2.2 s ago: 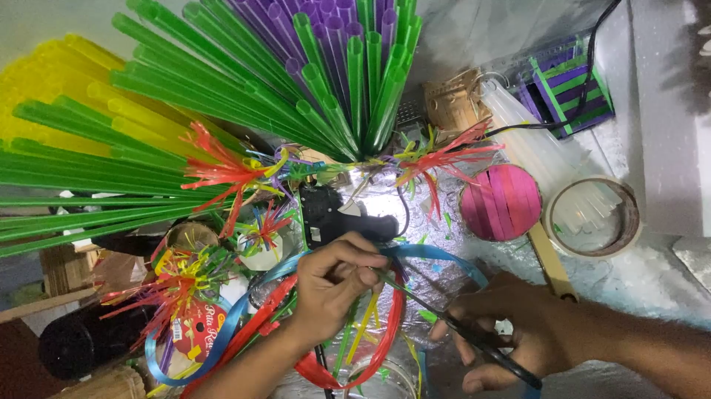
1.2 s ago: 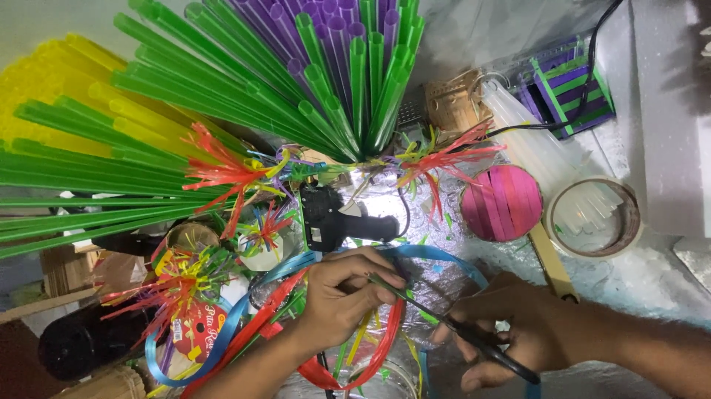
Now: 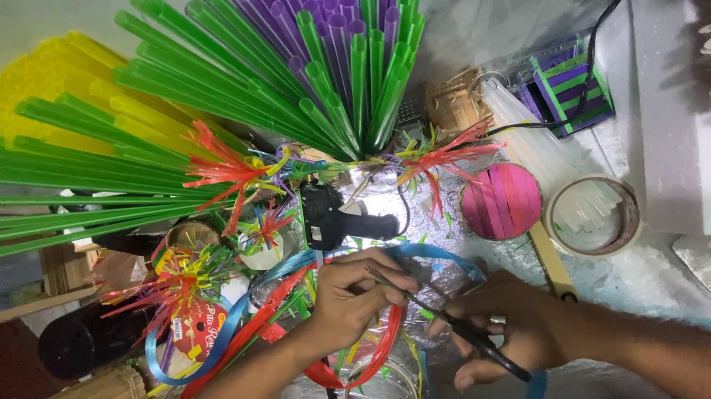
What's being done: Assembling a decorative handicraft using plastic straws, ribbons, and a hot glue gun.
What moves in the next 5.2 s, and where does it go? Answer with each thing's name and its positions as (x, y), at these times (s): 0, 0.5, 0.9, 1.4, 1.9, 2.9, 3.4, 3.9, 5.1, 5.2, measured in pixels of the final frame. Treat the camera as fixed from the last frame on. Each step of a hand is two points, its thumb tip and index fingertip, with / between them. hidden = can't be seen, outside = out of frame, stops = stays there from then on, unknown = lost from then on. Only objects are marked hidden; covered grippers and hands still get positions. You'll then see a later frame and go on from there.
black-handled scissors: (455, 324) (457, 328) (459, 309) (485, 298) (466, 280) (471, 281) (466, 259) (465, 263) (477, 281) (479, 270)
small green straw piece: (387, 283) (383, 280) (364, 262) (404, 280) (420, 292) (429, 285) (425, 295) (430, 297) (430, 282) (433, 284)
left hand: (408, 286)/(410, 285) (407, 294)/(411, 285) (380, 265)/(385, 263) (393, 277)/(406, 248) (412, 300)/(418, 291) (427, 297)/(427, 282) (433, 303)/(430, 281) (428, 310)/(431, 299) (428, 293)/(425, 281) (428, 293)/(425, 284)
right hand: (455, 386)/(434, 336) (454, 393)/(431, 340) (464, 375)/(434, 309) (458, 310)/(474, 321) (432, 295)/(428, 298) (439, 293)/(436, 288) (437, 292)/(437, 287) (435, 297)/(438, 306) (444, 282)/(441, 284) (446, 281)/(455, 290)

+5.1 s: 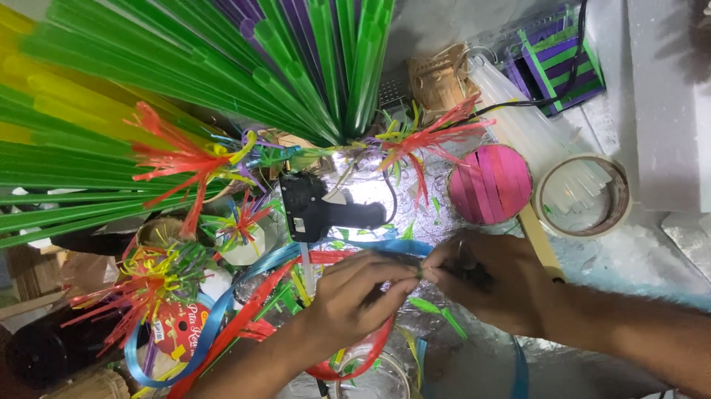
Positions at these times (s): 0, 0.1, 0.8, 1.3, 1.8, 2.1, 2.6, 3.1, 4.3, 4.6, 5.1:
black-handled scissors: (467, 268) (469, 257) (467, 260) (455, 249) (454, 258) (456, 278) (441, 307) (448, 272) (454, 290) (447, 317) (452, 300)
small green straw piece: (419, 272) (421, 274) (410, 274) (425, 293) (425, 296) (421, 291) (424, 283) stops
left hand: (417, 284)/(413, 271) (417, 283)/(414, 274) (410, 283)/(404, 265) (403, 304)/(422, 299) (424, 314)/(426, 307) (407, 295)/(414, 291) (416, 286)/(421, 273) (412, 293)/(420, 286) (411, 289)/(415, 282) (419, 290)/(422, 281) (410, 287)/(414, 285)
right hand: (433, 271)/(430, 273) (435, 270)/(444, 278) (429, 278)/(431, 266) (427, 287)/(436, 298) (430, 287)/(436, 295) (435, 299)/(436, 299) (440, 303)/(440, 288) (431, 280)/(440, 283) (445, 299)/(458, 303) (455, 302)/(436, 291) (451, 305)/(448, 295)

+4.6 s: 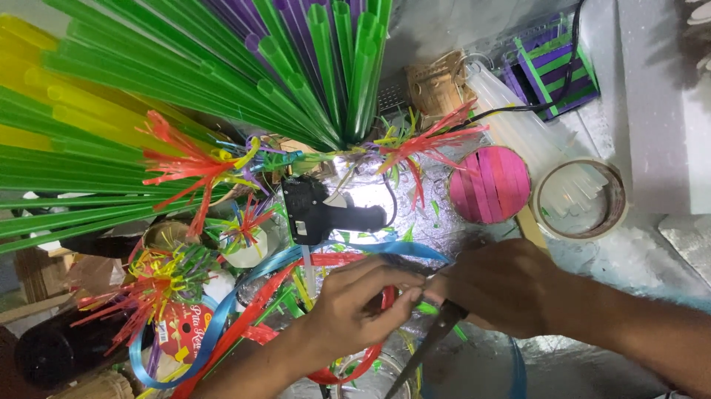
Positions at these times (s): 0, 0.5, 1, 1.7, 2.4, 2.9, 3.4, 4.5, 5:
black-handled scissors: (447, 317) (451, 300) (451, 299) (447, 278) (452, 261) (448, 268) (449, 267) (470, 292) (437, 283)
small green straw piece: (425, 282) (424, 283) (428, 283) (424, 300) (425, 278) (421, 282) (430, 282) (379, 248) (385, 272)
left hand: (418, 289)/(421, 280) (409, 286)/(413, 284) (425, 290)/(424, 278) (414, 309)/(414, 307) (413, 283)/(412, 275) (411, 282)/(405, 272) (417, 288)/(419, 286) (367, 258)/(363, 254) (376, 270)/(378, 265)
right hand: (455, 303)/(436, 291) (450, 305)/(448, 295) (447, 311)/(442, 295) (440, 297)/(449, 308) (425, 287)/(427, 279) (425, 300)/(425, 275) (438, 285)/(452, 281) (445, 292)/(415, 264) (441, 294)/(398, 252)

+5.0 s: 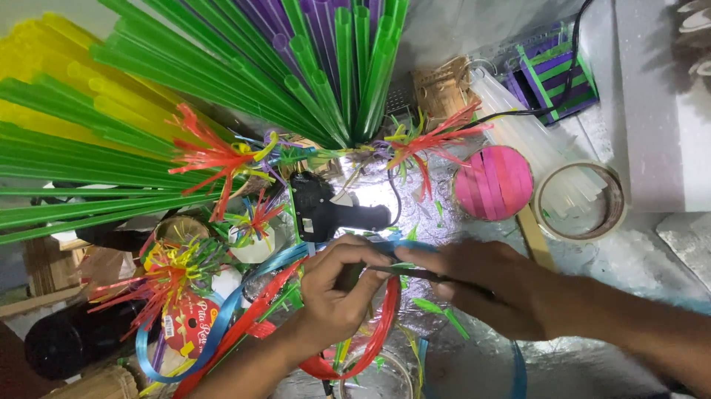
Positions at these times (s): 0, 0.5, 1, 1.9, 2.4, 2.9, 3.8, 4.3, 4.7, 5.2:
black-handled scissors: (440, 278) (442, 269) (445, 263) (437, 260) (435, 271) (436, 268) (445, 278) (434, 273) (469, 266) (444, 281)
small green straw piece: (390, 267) (396, 267) (395, 267) (394, 254) (400, 264) (396, 266) (397, 271) (392, 274) (396, 269) (402, 277)
left hand: (382, 265)/(384, 260) (391, 265)/(392, 257) (394, 268)/(393, 262) (396, 260)/(395, 252) (391, 261)/(400, 252) (399, 268)/(396, 275) (392, 270)/(400, 260) (394, 273)/(391, 274) (396, 280)/(388, 280) (397, 279)/(400, 275)
right hand: (445, 289)/(403, 249) (439, 282)/(406, 257) (446, 283)/(407, 264) (466, 290)/(401, 248) (444, 281)/(402, 248) (461, 299)/(398, 259) (436, 286)/(406, 264) (463, 294)/(410, 278) (461, 265)/(427, 253) (444, 288)/(395, 259)

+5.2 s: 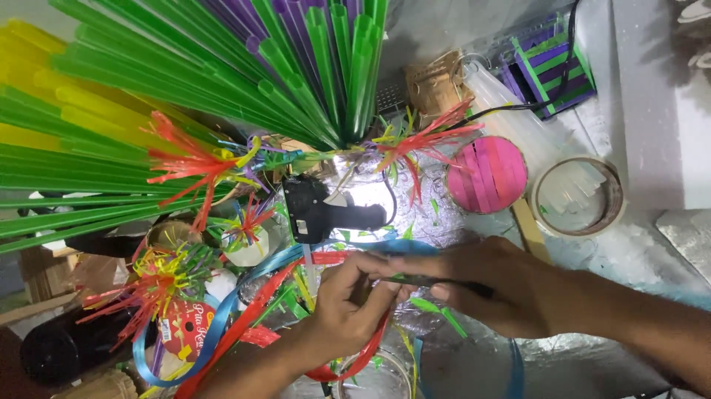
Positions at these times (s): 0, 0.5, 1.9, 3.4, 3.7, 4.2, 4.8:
black-handled scissors: (440, 283) (439, 267) (442, 277) (439, 263) (440, 281) (448, 281) (448, 288)
left hand: (392, 281)/(396, 276) (398, 277)/(402, 271) (400, 278)/(404, 264) (397, 278)/(385, 289) (391, 278)/(386, 286) (398, 280)/(395, 269) (400, 288)/(386, 300)
right hand: (440, 290)/(390, 260) (448, 291)/(401, 271) (433, 287)/(394, 263) (449, 274)/(405, 269) (433, 290)/(396, 256) (435, 283)/(394, 271) (436, 292)/(402, 280)

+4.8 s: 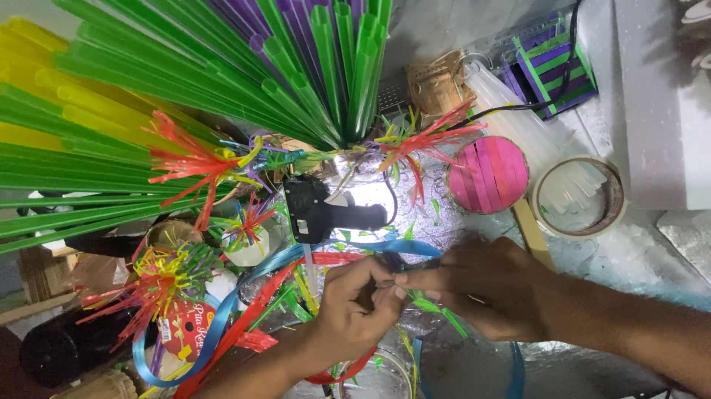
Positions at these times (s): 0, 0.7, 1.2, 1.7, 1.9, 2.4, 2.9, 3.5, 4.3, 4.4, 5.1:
black-handled scissors: (450, 288) (445, 265) (454, 284) (444, 262) (449, 272) (454, 281) (467, 269) (453, 292) (495, 290) (495, 290) (422, 252)
small green straw piece: (402, 286) (399, 274) (406, 284) (400, 268) (400, 271) (403, 286) (390, 288) (400, 286) (405, 272) (403, 271) (367, 241)
left hand: (402, 288)/(388, 300) (399, 283)/(381, 304) (404, 286)/(383, 297) (401, 282)/(382, 302) (400, 282)/(388, 296) (401, 287)/(385, 302) (384, 300)/(375, 316) (401, 290)/(398, 297) (397, 268)/(408, 260) (396, 267)/(406, 262) (361, 242)/(359, 234)
right hand: (438, 292)/(404, 280) (454, 272)/(404, 262) (439, 289)/(402, 273) (456, 277)/(407, 250) (441, 280)/(404, 256) (445, 291)/(406, 273) (448, 270)/(413, 253) (442, 300)/(397, 284) (471, 293)/(463, 284) (476, 293)/(476, 292) (430, 261)/(412, 239)

